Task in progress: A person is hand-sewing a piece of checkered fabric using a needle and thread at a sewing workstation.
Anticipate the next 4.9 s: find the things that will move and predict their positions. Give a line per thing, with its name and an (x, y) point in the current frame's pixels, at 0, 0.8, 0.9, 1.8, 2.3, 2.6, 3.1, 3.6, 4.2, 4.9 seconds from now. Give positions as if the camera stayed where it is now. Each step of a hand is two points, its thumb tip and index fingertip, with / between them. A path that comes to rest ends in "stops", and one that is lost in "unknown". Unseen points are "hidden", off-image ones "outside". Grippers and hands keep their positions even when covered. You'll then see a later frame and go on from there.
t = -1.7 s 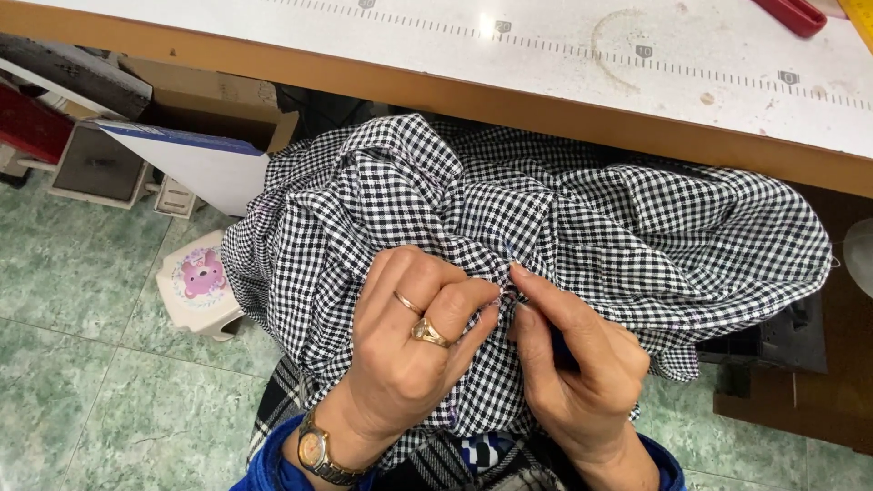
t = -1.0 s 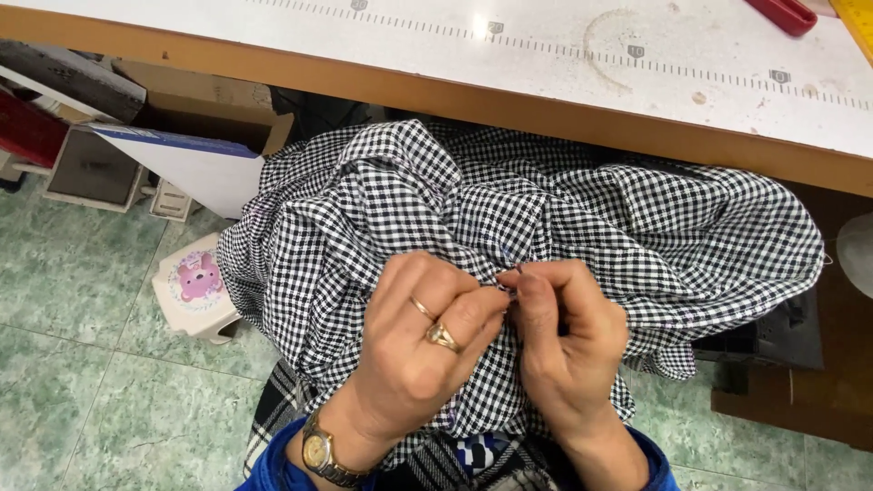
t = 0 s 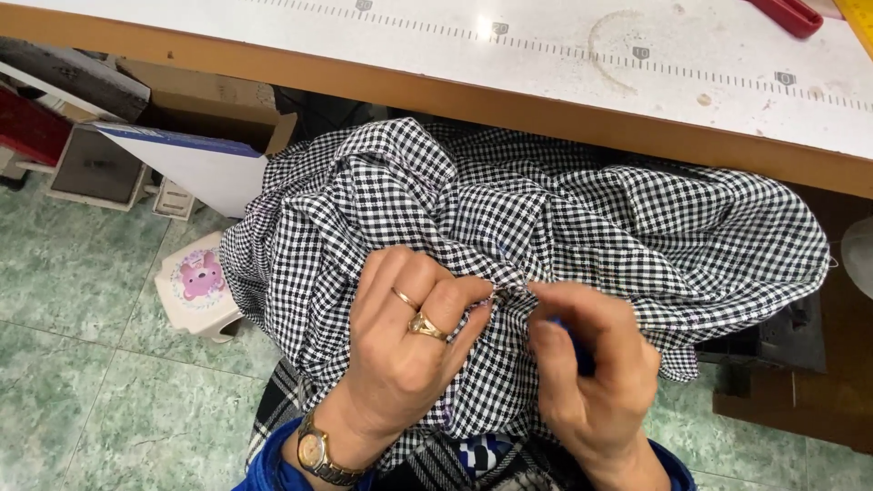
blue-handled seam ripper: (576, 344) (560, 351) (559, 351) (544, 339) (567, 316) (565, 315) (567, 317) (550, 357) stops
left hand: (489, 280)/(482, 290) (491, 284)/(486, 295) (491, 286)/(483, 294) (494, 297)/(493, 298) (493, 293)/(486, 300) (486, 296)/(473, 306) (490, 293)/(474, 300) (489, 299)/(468, 305) stops
right hand: (549, 319)/(546, 285) (524, 309)/(524, 277) (523, 309)/(523, 278) (514, 293)/(508, 283) (535, 281)/(530, 270) (524, 286)/(526, 275) (527, 290)/(530, 278) (512, 318)/(507, 275) stops

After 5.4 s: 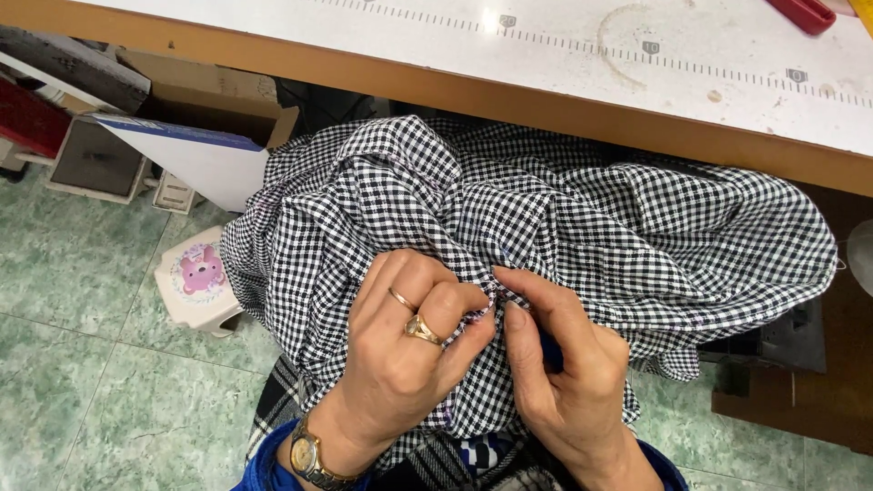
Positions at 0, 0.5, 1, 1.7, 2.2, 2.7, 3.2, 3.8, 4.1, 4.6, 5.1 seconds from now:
black-and-white checkered fabric: (503, 245) (503, 249) (504, 250) (498, 250) (499, 262) (485, 258) (477, 259) (477, 265) (469, 261) (460, 268) (475, 268)
blue-handled seam ripper: (551, 349) (551, 350) (553, 341) (554, 312) (551, 315) (547, 318) (548, 317) (582, 303) (554, 291) (523, 242) (562, 268)
left hand: (496, 300)/(475, 306) (498, 305)/(477, 303) (506, 306)/(495, 315) (459, 298)/(447, 299) (426, 286)/(420, 264) (430, 318)/(416, 320) (441, 300)/(451, 265) (369, 257)/(395, 237) (378, 262)/(396, 249) (375, 272)/(381, 259) (427, 268)/(404, 241)
right hand: (515, 309)/(508, 273) (515, 307)/(506, 276) (526, 296)/(502, 277) (501, 290)/(503, 281) (572, 260)/(549, 276) (492, 291)/(498, 301) (492, 293)/(497, 295) (518, 273)/(508, 265) (490, 261)/(496, 225) (487, 222)/(494, 219) (517, 249)/(531, 244)

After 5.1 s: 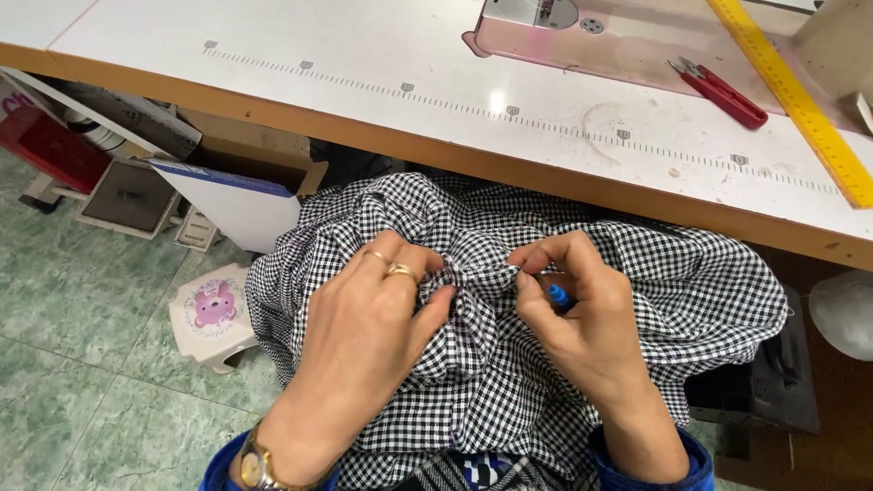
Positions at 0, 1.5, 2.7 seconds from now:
black-and-white checkered fabric: (488, 292) (525, 290) (521, 287)
blue-handled seam ripper: (557, 295) (623, 300) (630, 310)
left hand: (451, 290)/(435, 268) (473, 309)/(506, 279) (479, 305)/(475, 296)
right hand: (521, 279)/(533, 275) (586, 278)/(584, 271) (572, 292)/(561, 249)

